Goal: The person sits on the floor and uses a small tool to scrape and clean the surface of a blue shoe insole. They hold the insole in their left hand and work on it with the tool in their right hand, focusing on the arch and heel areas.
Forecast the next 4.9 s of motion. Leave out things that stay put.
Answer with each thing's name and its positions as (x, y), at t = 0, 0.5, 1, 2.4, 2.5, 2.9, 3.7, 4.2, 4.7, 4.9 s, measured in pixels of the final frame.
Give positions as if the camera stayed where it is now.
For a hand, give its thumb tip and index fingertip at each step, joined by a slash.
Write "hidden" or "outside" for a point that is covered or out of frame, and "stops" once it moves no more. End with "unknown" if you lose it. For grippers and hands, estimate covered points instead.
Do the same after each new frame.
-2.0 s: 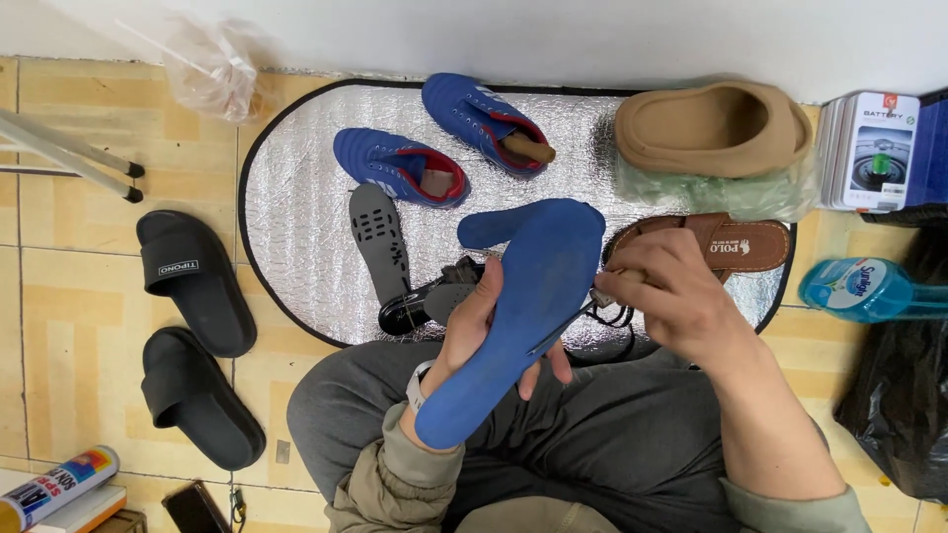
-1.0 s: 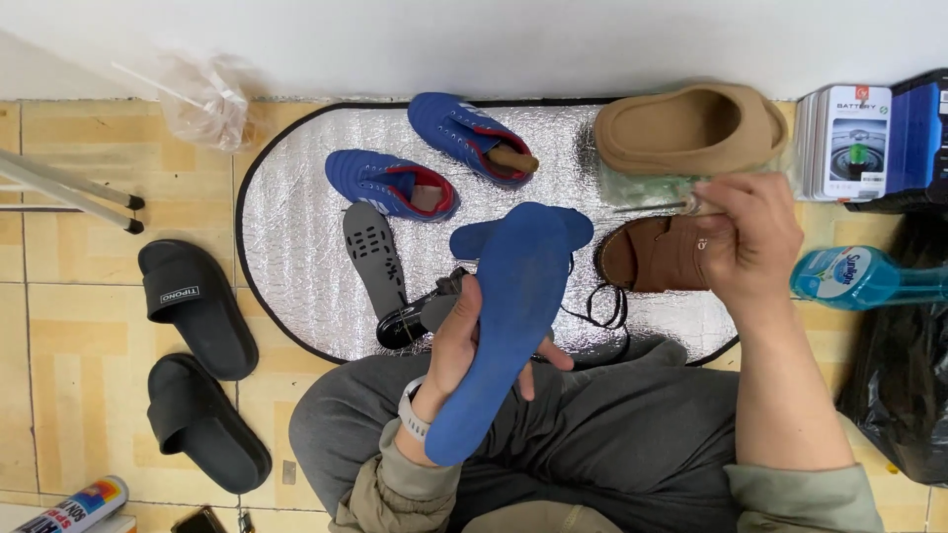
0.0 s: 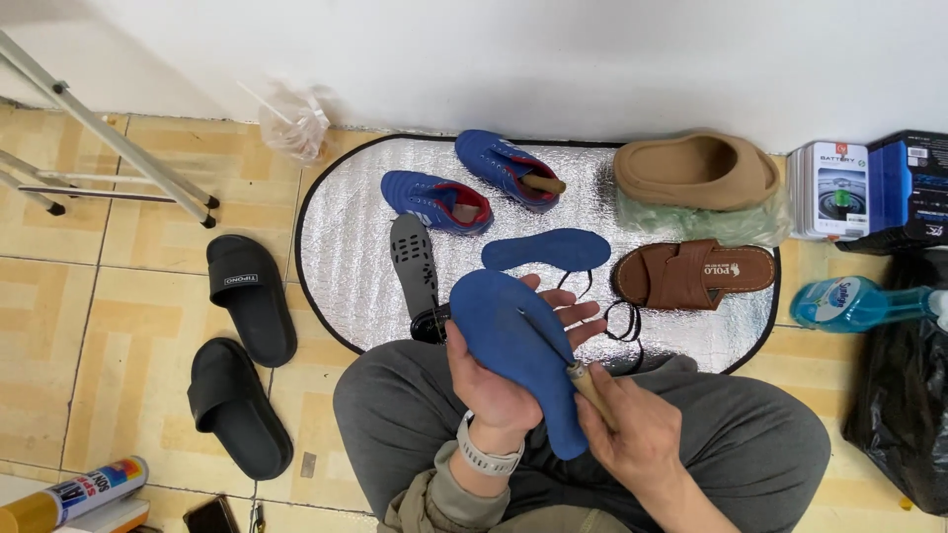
blue shoe insole: (523, 352) (519, 371) (495, 374) (599, 367) (601, 358) (608, 352) (617, 354) stops
awl-like tool with wooden handle: (578, 373) (561, 408) (553, 428) (698, 350) (649, 362) (624, 394) (605, 388) (608, 386) (613, 378) (603, 386)
left hand: (451, 320)/(536, 277) (443, 343)/(531, 288) (416, 346)/(501, 290) (551, 395)/(565, 357) (553, 398)/(563, 357) (558, 410)/(549, 371) (562, 410)/(568, 361) stops
right hand: (585, 396)/(594, 365) (569, 422)/(578, 399) (561, 444)/(565, 421) (674, 380)/(683, 309) (657, 383)/(652, 348) (636, 397)/(628, 370) (618, 403)/(612, 383) (620, 395)/(615, 381) (626, 391)/(625, 380) (617, 401)/(610, 384)

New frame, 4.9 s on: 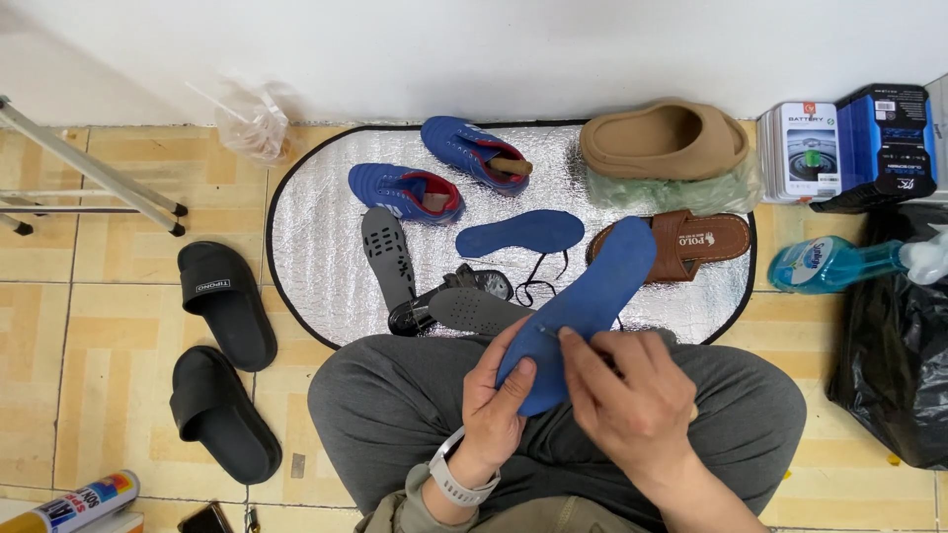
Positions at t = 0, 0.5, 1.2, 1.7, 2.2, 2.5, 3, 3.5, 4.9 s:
awl-like tool with wooden handle: (560, 336) (566, 328) (556, 337) (563, 329) (559, 340) (578, 321) (590, 316) (580, 326) (560, 339)
right hand: (576, 350)/(566, 333) (580, 343)/(573, 328) (570, 353)/(562, 336) (584, 355)/(568, 331) (584, 365)/(564, 342) (594, 343)/(585, 325) (604, 338)/(598, 319) (592, 351)/(585, 330) (579, 363)/(566, 342)

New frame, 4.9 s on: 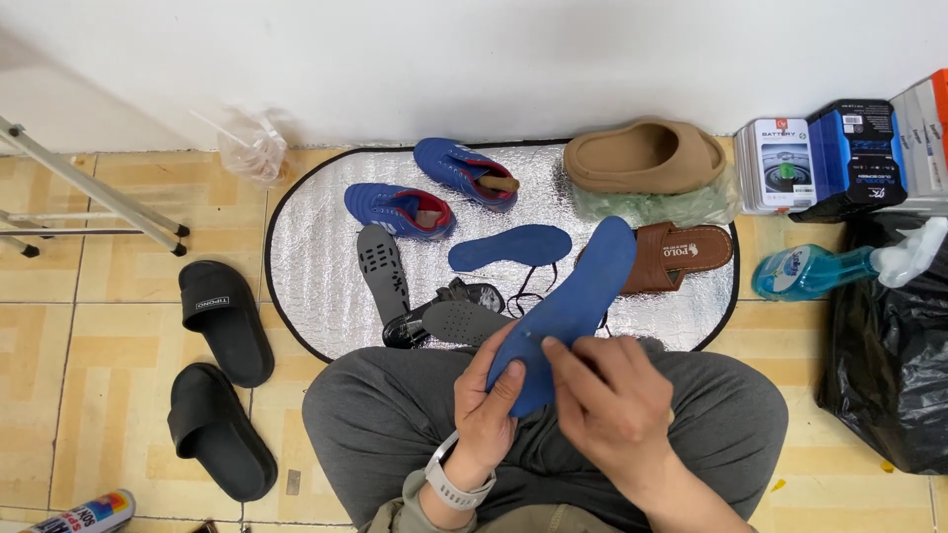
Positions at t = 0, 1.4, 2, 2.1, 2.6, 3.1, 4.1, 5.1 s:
blue shoe insole: (567, 314) (576, 352) (580, 366) (577, 366) (575, 368) (562, 288) (553, 225) (560, 233)
awl-like tool with wooden handle: (544, 342) (571, 344) (581, 335) (571, 340) (570, 346) (568, 251) (567, 194) (565, 220)
left hand: (519, 367)/(521, 326) (532, 380)/(549, 335) (533, 387)/(548, 344) (532, 383)/(548, 340) (531, 385)/(550, 344) (523, 287)/(546, 249) (521, 231)/(542, 211) (539, 242)/(556, 220)
right hand: (562, 365)/(548, 344) (602, 348)/(578, 340) (614, 337)/(588, 331) (602, 345)/(579, 337) (596, 347)/(576, 342) (591, 219)/(570, 250) (589, 201)/(571, 187) (584, 227)/(569, 212)

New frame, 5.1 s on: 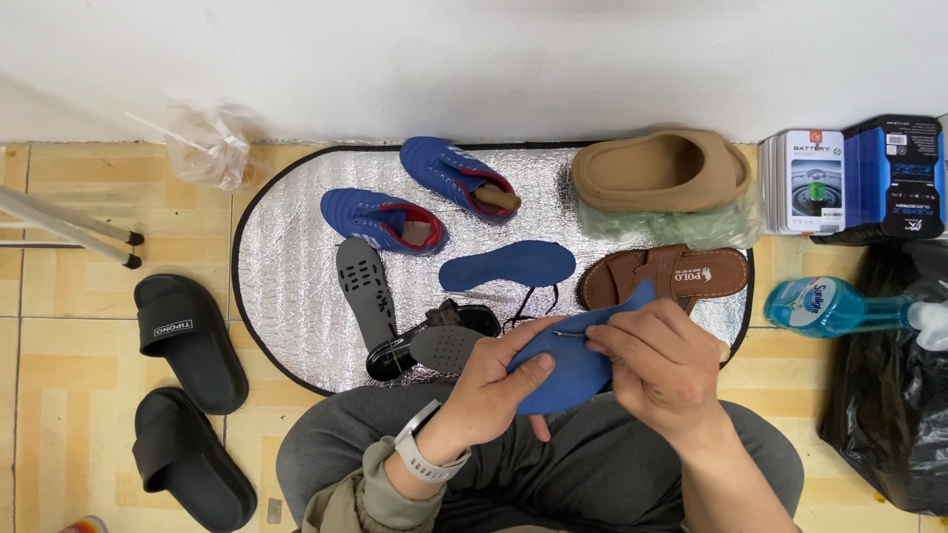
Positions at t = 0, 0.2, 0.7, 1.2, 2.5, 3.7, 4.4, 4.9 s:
blue shoe insole: (578, 348) (585, 347) (586, 346) (581, 346) (586, 322) (589, 312) stops
awl-like tool with wooden handle: (585, 336) (594, 330) (603, 330) (592, 336) (565, 338) (578, 329) (568, 339) (564, 340)
left hand: (552, 362)/(573, 324) (551, 362)/(573, 323) (554, 365)/(572, 328) (552, 364)/(571, 326) (539, 356)/(551, 311) stops
right hand: (606, 345)/(592, 332) (620, 345)/(601, 332) (629, 343)/(611, 329) (617, 350)/(598, 333) (586, 349)/(573, 336) (598, 339)/(586, 325) (586, 354)/(574, 338) (583, 351)/(570, 338)

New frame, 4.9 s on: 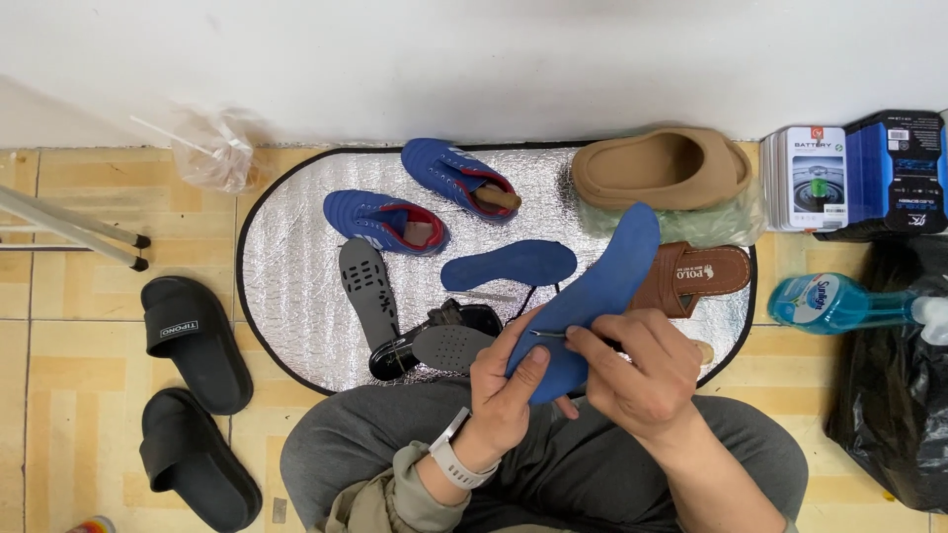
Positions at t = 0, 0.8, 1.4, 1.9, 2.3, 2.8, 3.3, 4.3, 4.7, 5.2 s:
blue shoe insole: (590, 305) (587, 306) (588, 308) (593, 297) (583, 299) (587, 302) (593, 304) (585, 346) stops
awl-like tool with wooden handle: (566, 335) (568, 331) (587, 316) (585, 319) (586, 313) (607, 300) (621, 284) (599, 318) stops
left hand: (541, 355)/(553, 307) (543, 356)/(555, 310) (543, 360)/(552, 311) (540, 361)/(543, 313) (537, 359)/(538, 309) (542, 359)/(547, 317) (576, 381)/(574, 286) (551, 402)/(586, 316) stops
right hand: (585, 344)/(572, 332) (590, 347)/(575, 331) (608, 334)/(596, 314) (606, 340)/(595, 320) (603, 333)/(595, 314) (625, 316)/(615, 299) (661, 262)/(624, 282) (624, 311)/(606, 302) stops

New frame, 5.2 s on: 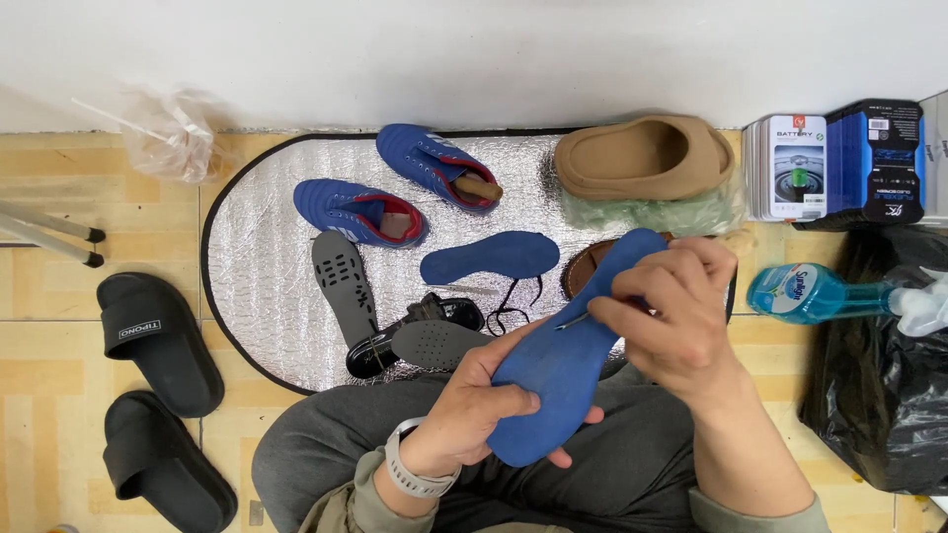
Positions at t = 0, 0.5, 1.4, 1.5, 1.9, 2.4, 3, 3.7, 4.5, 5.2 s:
blue shoe insole: (569, 346) (566, 346) (568, 345) (567, 343) (568, 342) (568, 341) (569, 339) (566, 339) (560, 328) (562, 292)
awl-like tool with wooden handle: (587, 315) (591, 309) (590, 306) (597, 302) (584, 312) (576, 320) (614, 304) (564, 327) (554, 335) (565, 309)
left hand: (533, 405)/(571, 318) (530, 403)/(565, 319) (531, 405)/(565, 318) (529, 404)/(565, 320) (529, 402)/(565, 318) (532, 400)/(564, 314) (530, 401)/(563, 315) (531, 394)/(560, 313) (530, 395)/(552, 309) (549, 364)/(546, 292)
right hand: (606, 304)/(592, 304) (616, 300)/(597, 298) (618, 300)/(596, 296) (627, 294)/(605, 292) (610, 302)/(589, 301) (592, 315)/(581, 309) (636, 298)/(618, 296) (583, 318)/(573, 316) (553, 350)/(560, 324) (587, 316)/(572, 295)

